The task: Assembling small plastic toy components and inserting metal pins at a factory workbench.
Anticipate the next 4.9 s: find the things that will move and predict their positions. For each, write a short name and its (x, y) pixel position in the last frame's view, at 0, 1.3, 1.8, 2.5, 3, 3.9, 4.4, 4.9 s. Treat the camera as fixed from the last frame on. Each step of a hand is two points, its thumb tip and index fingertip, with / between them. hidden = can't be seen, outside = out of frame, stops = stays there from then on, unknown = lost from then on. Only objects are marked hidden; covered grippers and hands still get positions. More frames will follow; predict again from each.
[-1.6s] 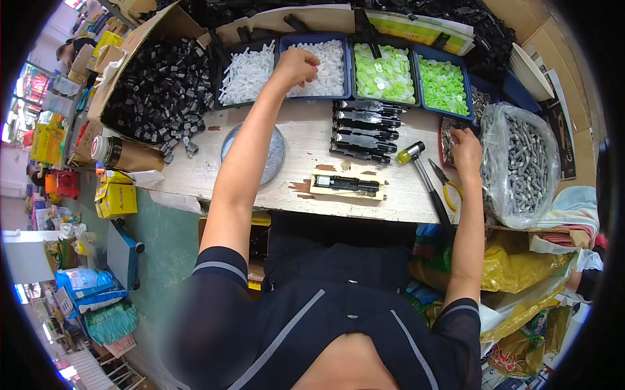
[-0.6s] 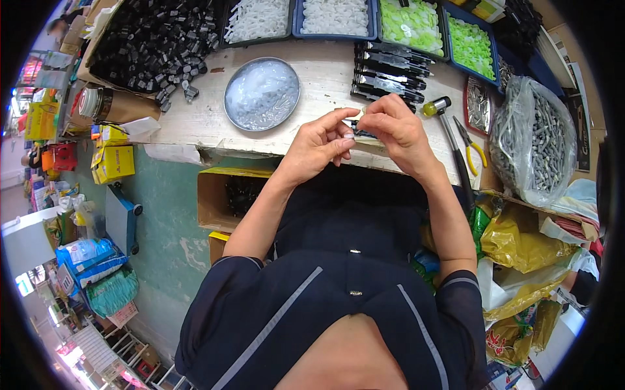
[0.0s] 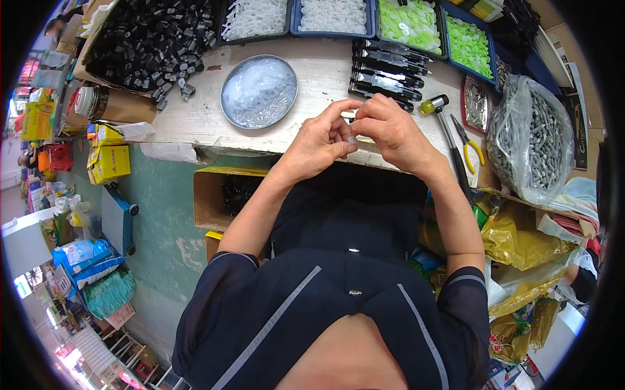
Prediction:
small white plastic gear: (352, 140) (351, 116) (349, 117) (353, 122) (353, 124) hidden hidden hidden
left hand: (356, 150)/(360, 108) (349, 122)/(349, 111) (348, 124)/(351, 111) (351, 131)/(350, 114) (348, 131)/(350, 116) stops
right hand: (366, 135)/(356, 132) (360, 122)/(361, 119) (362, 124)/(359, 118) (362, 126)/(363, 123) (361, 125)/(366, 123) (360, 126)/(360, 122) (374, 119)/(371, 114) (437, 102)/(436, 96)

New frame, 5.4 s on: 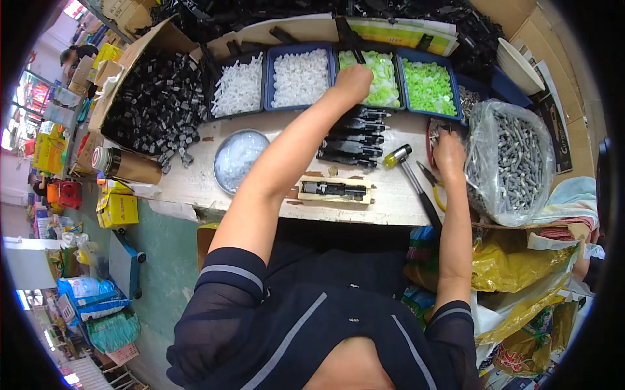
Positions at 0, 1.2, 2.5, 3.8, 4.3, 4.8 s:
pale plastic gear: hidden (336, 203) (329, 186) hidden hidden hidden
small pale plastic cog: hidden hidden hidden hidden (371, 182) (347, 196)
thin metal pin: hidden hidden hidden hidden (386, 177) (355, 192)
left hand: (362, 87)/(362, 83) (332, 205)/(341, 197) (328, 195)/(330, 181) (429, 91)/(428, 91) (370, 184)/(377, 176) (345, 201)/(351, 193)
right hand: (443, 142)/(443, 138) (354, 195)/(344, 194) (342, 194)/(338, 189) (445, 153)/(442, 150) (396, 174)/(398, 172) (363, 189)/(366, 184)

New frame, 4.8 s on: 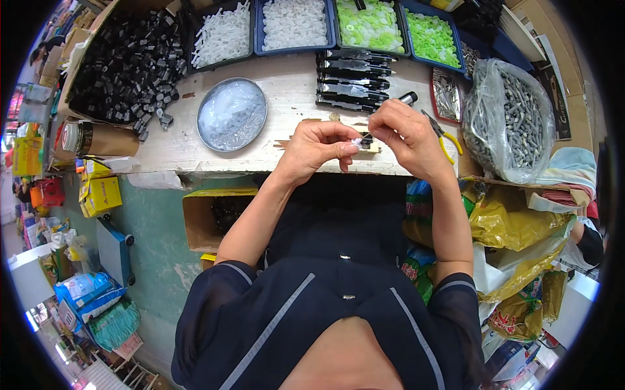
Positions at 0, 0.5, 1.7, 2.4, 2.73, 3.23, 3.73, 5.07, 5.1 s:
small pale plastic cog: (356, 141) (351, 138) (334, 132) hidden hidden hidden hidden hidden hidden
white plastic rod: hidden hidden hidden hidden hidden hidden (216, 15) (250, 112) (249, 111)
left hand: (355, 147)/(360, 138) (352, 143)/(351, 137) (334, 142)/(332, 137) (334, 139)/(332, 129) (334, 134)/(333, 120) (233, 30)/(224, 27) (216, 21)/(220, 20) (252, 119)/(254, 114) (253, 117)/(253, 112)
right hand: (375, 132)/(379, 127) (358, 133)/(359, 130) (349, 138)/(347, 136) (479, 94)/(480, 89) (507, 117)/(509, 107) (511, 110)/(515, 110) (515, 119)/(517, 112) (328, 130)/(333, 118) (329, 130)/(332, 117)

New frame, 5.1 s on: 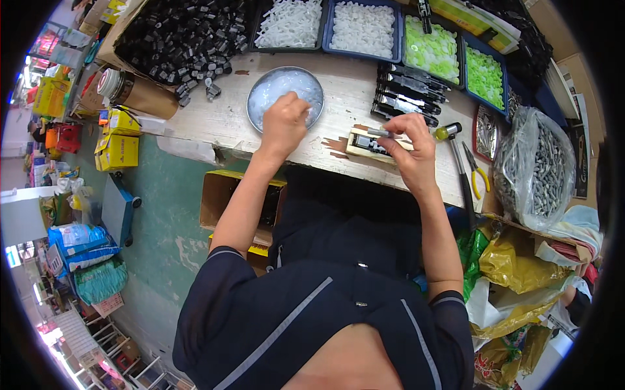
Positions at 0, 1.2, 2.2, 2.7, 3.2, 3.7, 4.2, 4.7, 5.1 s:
grey plunger with spring: (379, 133) (383, 136) (407, 152) (403, 151) (401, 149) (399, 154) (403, 150) stops
white plastic rod: (304, 103) (364, 134) hidden hidden hidden hidden hidden hidden hidden
left hand: (305, 111)/(307, 106) (360, 136)/(363, 128) (383, 157)/(385, 143) unknown
right hand: (381, 142)/(388, 130) (383, 143)/(387, 131) (413, 162)/(417, 153) (410, 159)/(412, 150) (407, 156)/(410, 147) (416, 165)/(409, 155) (417, 166)/(408, 157) (440, 55)/(440, 49) (427, 18)/(435, 18)

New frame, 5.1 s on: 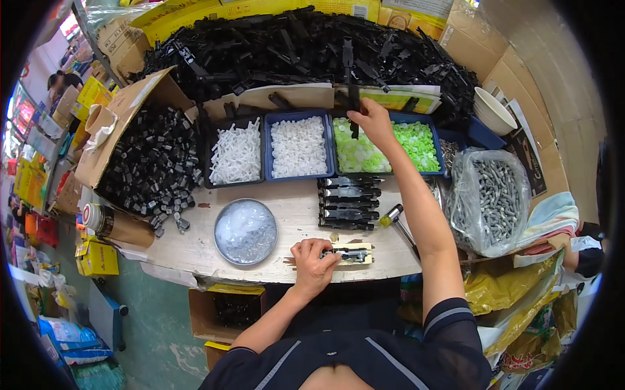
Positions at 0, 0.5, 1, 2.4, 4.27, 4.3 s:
yellow-headed mallet: (409, 242) (409, 242) (409, 242) (409, 242) (378, 259) (379, 259)
long black plastic shell half: (353, 110) (377, 158) (366, 158) (373, 165) stops
black plastic shell cover: hidden hidden hidden (322, 250) (341, 247) (342, 245)
left hand: (338, 259)/(337, 258) (337, 254)/(335, 252) (334, 259)/(337, 255) (319, 260)/(315, 241) (314, 254)/(340, 246) (315, 254)/(340, 246)
right hand: (351, 114)/(358, 110) (380, 152)/(377, 168) (365, 141)/(370, 134) (334, 256)/(329, 242) (377, 261)/(384, 261) (378, 261)/(384, 260)

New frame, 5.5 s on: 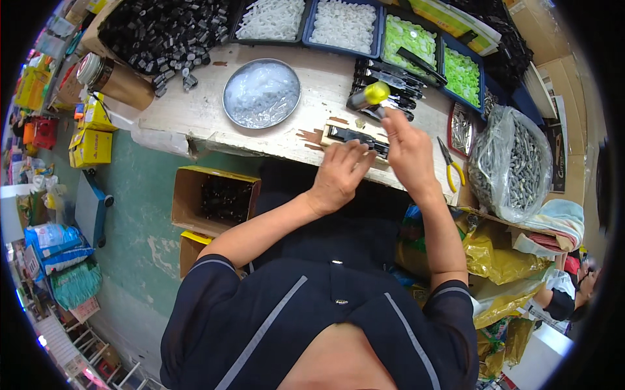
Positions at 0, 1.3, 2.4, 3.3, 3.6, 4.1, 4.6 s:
yellow-headed mallet: (393, 127) (436, 176) stops
black toy body shell: (359, 142) (392, 81) hidden hidden hidden hidden hidden
long black plastic shell half: (422, 65) (417, 63) (357, 139) (353, 139) (352, 138) (351, 138) (346, 137)
black plastic shell cover: (359, 138) (388, 75) hidden hidden hidden hidden hidden
small black plastic cap: hidden hidden (206, 78) (340, 134) (342, 135) (338, 136) (337, 134)
left hand: (355, 168)/(368, 150) (370, 97)/(372, 95) (212, 83)/(211, 75) (339, 133)/(341, 125) (340, 135)/(342, 128) (334, 137)/(336, 128) (336, 134)/(334, 123)
right hand: (380, 125)/(385, 128) (423, 70)/(428, 60) (353, 153)/(341, 133) (359, 140)/(357, 133) stops

